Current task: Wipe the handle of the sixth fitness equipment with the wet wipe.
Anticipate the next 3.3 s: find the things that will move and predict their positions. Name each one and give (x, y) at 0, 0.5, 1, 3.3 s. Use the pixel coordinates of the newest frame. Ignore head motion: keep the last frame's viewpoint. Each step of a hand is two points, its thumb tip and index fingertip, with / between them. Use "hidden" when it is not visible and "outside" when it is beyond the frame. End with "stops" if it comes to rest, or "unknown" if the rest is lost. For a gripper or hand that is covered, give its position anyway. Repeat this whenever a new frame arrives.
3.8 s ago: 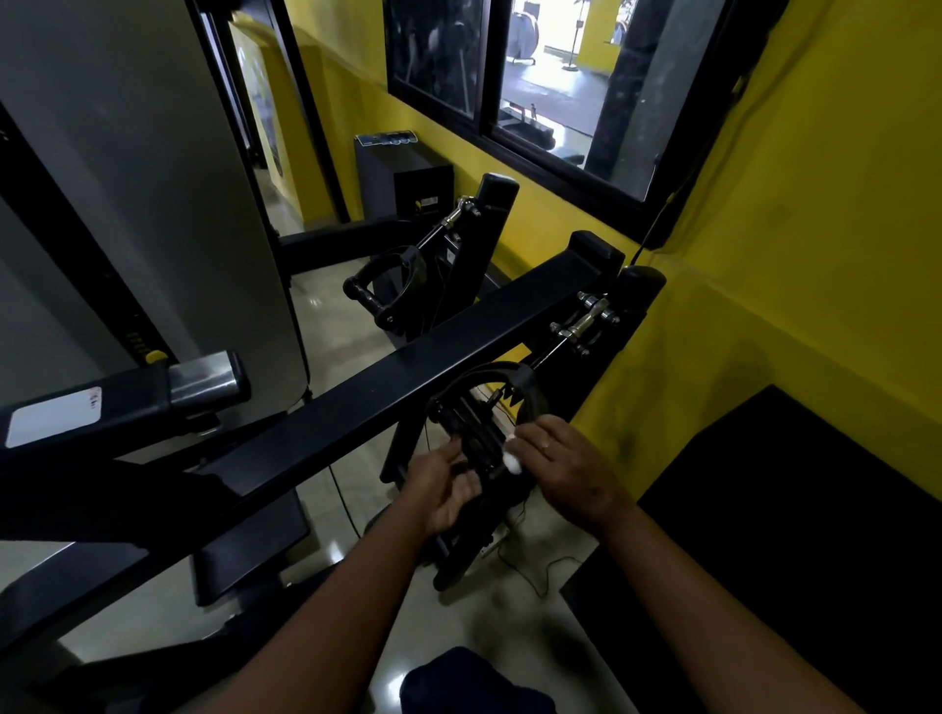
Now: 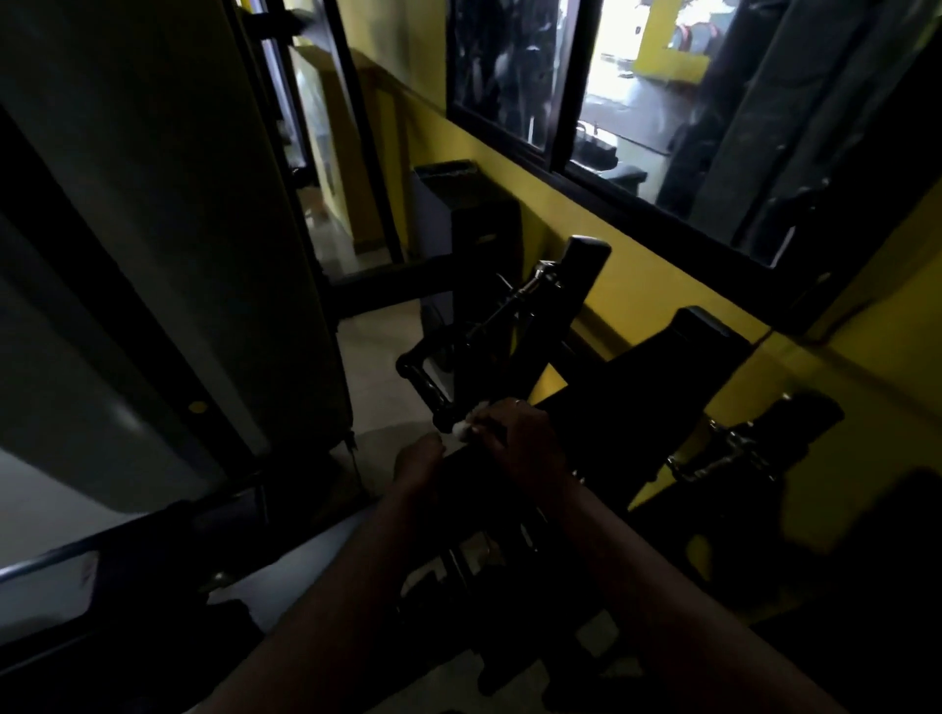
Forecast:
white wet wipe: (467, 427) (433, 402) (420, 368) (417, 361)
black D-shaped machine handle: (446, 374) (434, 364) (423, 355) (428, 358)
right hand: (475, 425)/(473, 420) (442, 383)/(447, 387) (421, 378)/(418, 378) (432, 356)/(429, 356)

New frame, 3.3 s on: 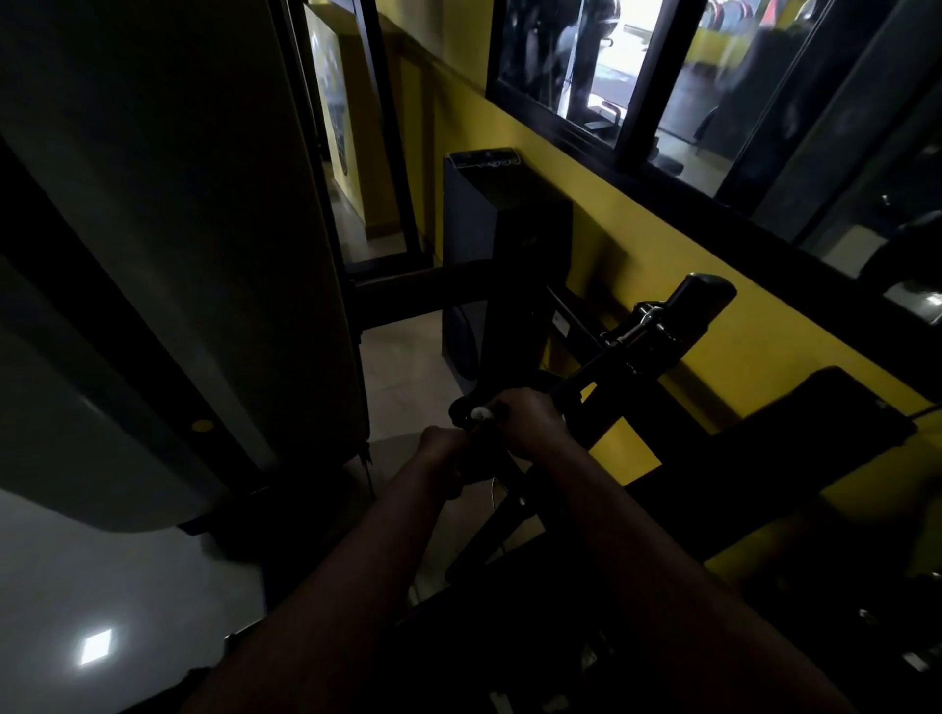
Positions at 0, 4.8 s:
white wet wipe: (481, 415) (551, 385)
right hand: (503, 413)/(495, 407) (567, 413)/(552, 393)

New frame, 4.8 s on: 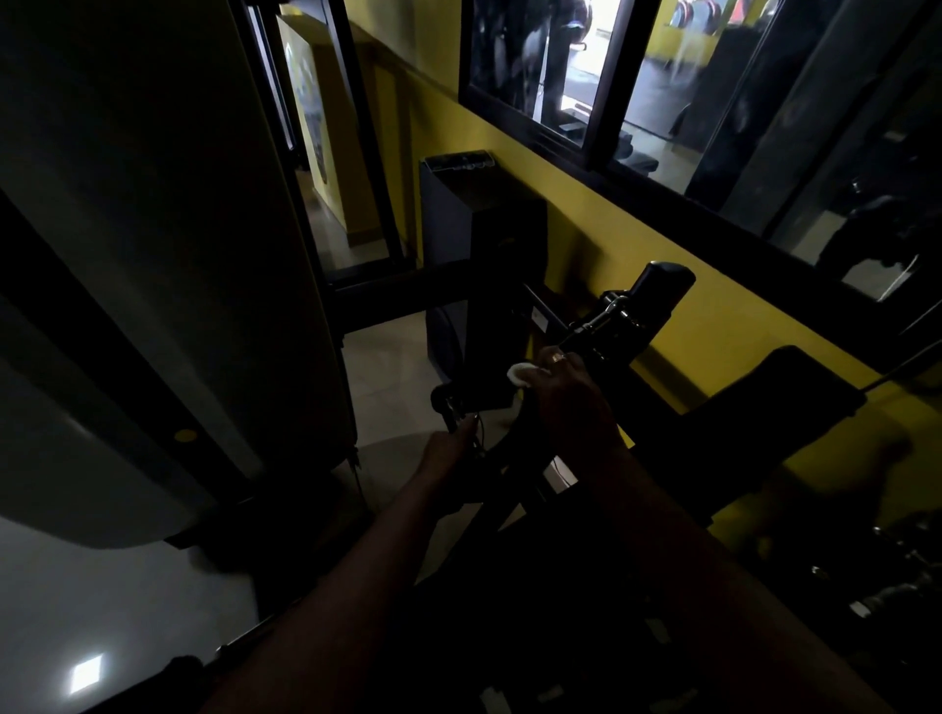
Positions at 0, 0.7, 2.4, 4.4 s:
white wet wipe: (523, 374) (479, 418) (509, 371) (522, 362)
black D-shaped machine handle: (483, 412) (471, 387) (476, 402) (488, 407)
left hand: (465, 414)/(473, 435) (468, 417)/(476, 425) (456, 390)/(449, 404) (466, 418)/(462, 401)
right hand: (539, 400)/(524, 382) (484, 435)/(490, 427) (528, 383)/(526, 365) (535, 367)/(536, 369)

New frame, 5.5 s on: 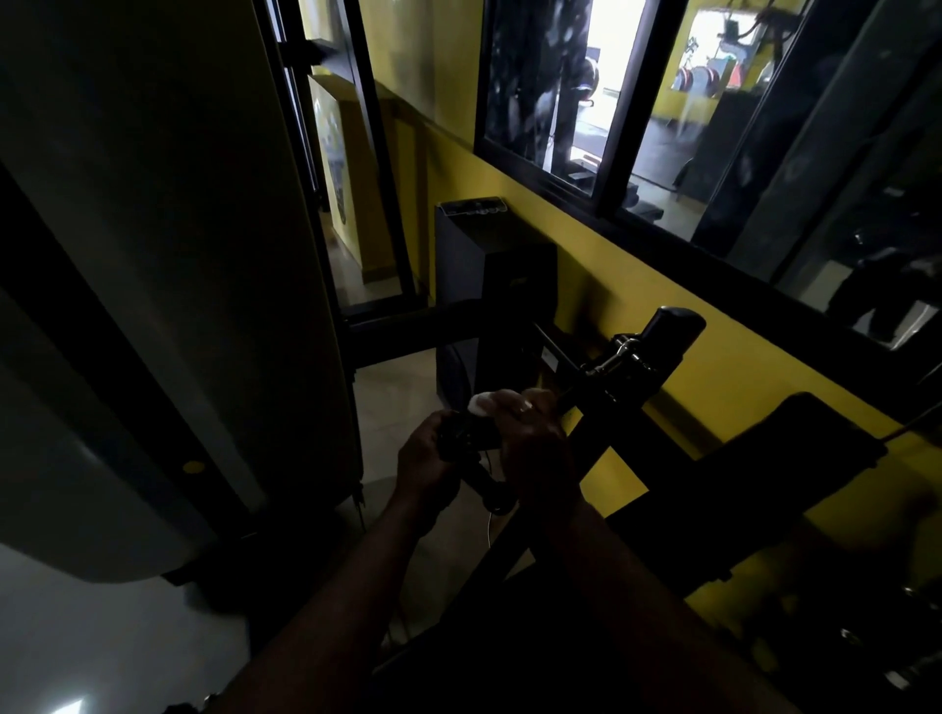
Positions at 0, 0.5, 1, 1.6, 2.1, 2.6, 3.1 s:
white wet wipe: (481, 403) (489, 424) (531, 411) (523, 421) (515, 430) (480, 401) (492, 402)
left hand: (471, 451)/(468, 421) (480, 451)/(467, 428) (478, 463)/(465, 432) (481, 468)/(469, 439) (484, 464)/(461, 443) (474, 457)/(458, 434) (475, 457)/(458, 431)
right hand: (499, 417)/(490, 400) (494, 408)/(496, 415) (518, 407)/(511, 415) unknown

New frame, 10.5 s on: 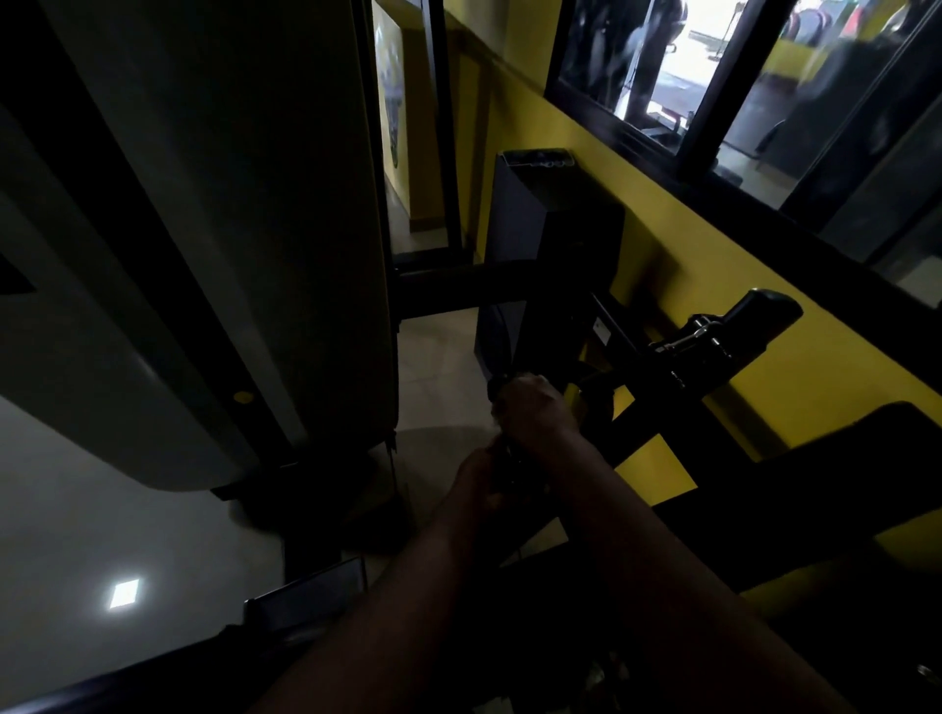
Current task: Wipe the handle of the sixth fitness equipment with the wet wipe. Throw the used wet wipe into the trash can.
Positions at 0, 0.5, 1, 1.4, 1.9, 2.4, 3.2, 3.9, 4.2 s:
white wet wipe: hidden (487, 407) (475, 442) (436, 504) outside hidden hidden hidden hidden

